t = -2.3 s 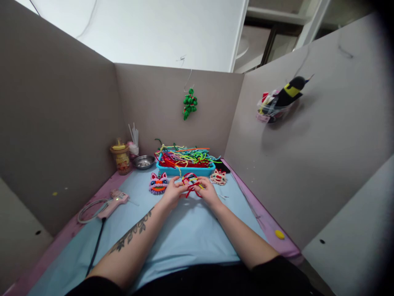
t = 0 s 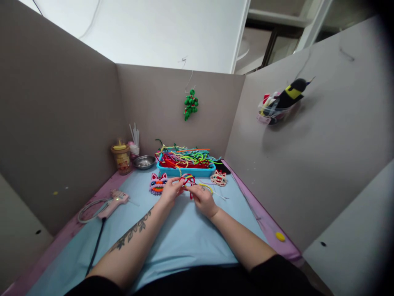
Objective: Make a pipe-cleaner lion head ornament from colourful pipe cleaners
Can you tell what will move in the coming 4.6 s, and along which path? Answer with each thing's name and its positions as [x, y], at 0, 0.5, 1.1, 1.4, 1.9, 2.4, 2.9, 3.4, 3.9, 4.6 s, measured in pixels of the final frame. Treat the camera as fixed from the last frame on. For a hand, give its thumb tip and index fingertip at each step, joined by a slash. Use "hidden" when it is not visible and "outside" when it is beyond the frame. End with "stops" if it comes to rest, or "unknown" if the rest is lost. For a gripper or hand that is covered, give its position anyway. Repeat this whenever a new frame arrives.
left hand: [186, 180]/[180, 179] [191, 184]/[186, 182] [192, 185]/[187, 182] [192, 187]/[187, 183] [189, 182]/[183, 180] [191, 188]/[185, 181] [192, 187]/[186, 179] [191, 188]/[185, 178] [192, 188]/[186, 178] [191, 185]/[184, 178]
right hand: [193, 194]/[185, 190] [194, 188]/[191, 186] [194, 187]/[190, 186] [193, 187]/[192, 188] [195, 190]/[191, 184] [190, 191]/[188, 190] [198, 183]/[198, 179] [194, 186]/[195, 188] [194, 185]/[195, 190] [194, 186]/[195, 187]

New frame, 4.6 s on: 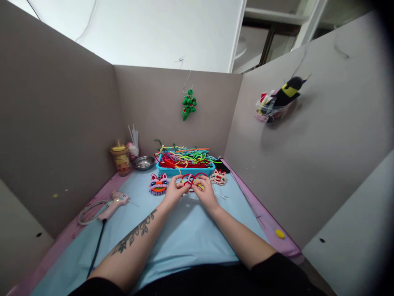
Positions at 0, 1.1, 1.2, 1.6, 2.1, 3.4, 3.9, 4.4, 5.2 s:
red and yellow pipe-cleaner frame: [191, 183] [195, 194] [195, 193] [195, 190] [193, 188] [187, 186] stops
left hand: [190, 185]/[184, 178] [193, 195]/[188, 182] [193, 195]/[189, 182] [193, 194]/[190, 181] [192, 188]/[187, 178] [187, 187]/[182, 178] [186, 187]/[181, 178] [186, 186]/[181, 177] [189, 187]/[184, 177]
right hand: [194, 185]/[194, 186] [204, 182]/[200, 181] [203, 183]/[199, 182] [198, 186]/[200, 185] [197, 187]/[200, 187] [192, 191]/[192, 188] [191, 193]/[191, 189] [190, 192]/[190, 189] [192, 189]/[193, 187]

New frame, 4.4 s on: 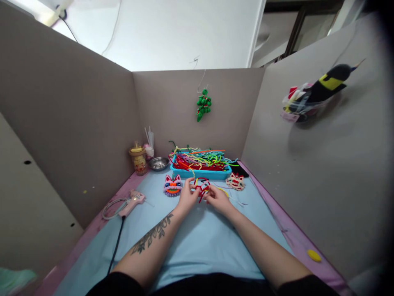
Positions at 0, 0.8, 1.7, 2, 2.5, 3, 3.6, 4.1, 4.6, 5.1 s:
red and yellow pipe-cleaner frame: [201, 188] [203, 187] [203, 186] [203, 185] [201, 184] [197, 181] [204, 191] stops
left hand: [200, 188]/[195, 179] [203, 190]/[198, 180] [205, 191]/[197, 182] [204, 189]/[196, 180] [202, 187]/[194, 181] [197, 183]/[189, 179] [206, 191]/[199, 183] stops
right hand: [204, 195]/[204, 192] [206, 192]/[207, 190] [208, 190]/[212, 185] [208, 191]/[211, 190] [207, 194]/[206, 188] [205, 206]/[197, 190] [207, 193]/[206, 191] [208, 192]/[207, 192] [207, 192]/[206, 194] [205, 192]/[207, 196]

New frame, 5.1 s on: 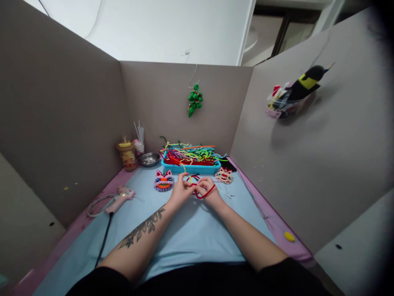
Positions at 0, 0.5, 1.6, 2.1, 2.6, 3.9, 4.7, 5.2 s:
red and yellow pipe-cleaner frame: [197, 186] [196, 183] [196, 183] [197, 183] [197, 184] [188, 190] [191, 189] [191, 189]
left hand: [197, 187]/[189, 175] [194, 183]/[186, 174] [197, 184]/[187, 173] [198, 187]/[190, 173] [196, 186]/[189, 172] [185, 187]/[183, 183] [181, 178]/[179, 173] [185, 183]/[184, 179]
right hand: [196, 186]/[197, 190] [201, 186]/[197, 182] [198, 185]/[197, 186] [199, 185]/[201, 189] [199, 184]/[199, 188] [200, 193]/[193, 195] [203, 189]/[195, 181] [200, 192]/[192, 186]

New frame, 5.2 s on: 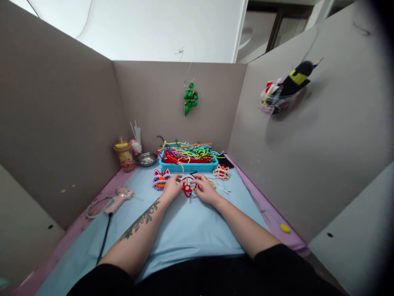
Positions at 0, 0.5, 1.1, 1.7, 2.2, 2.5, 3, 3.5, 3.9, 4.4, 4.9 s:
pink, purple and orange lion head ornament: [161, 179] [161, 179] [161, 179] [161, 179] [161, 179] [161, 179] [161, 179] [161, 179] [161, 179] [161, 179] [168, 169]
left hand: [183, 181]/[183, 178] [183, 187]/[184, 184] [183, 192]/[182, 187] [187, 193]/[185, 183] unknown
right hand: [198, 190]/[190, 184] [196, 195]/[187, 193] [193, 197]/[186, 197] [194, 198]/[187, 197] [194, 198]/[187, 197] [203, 186]/[193, 184] [196, 198]/[186, 195] [195, 198]/[186, 195] [198, 194]/[187, 192] [205, 185]/[195, 181] [204, 184]/[196, 181]

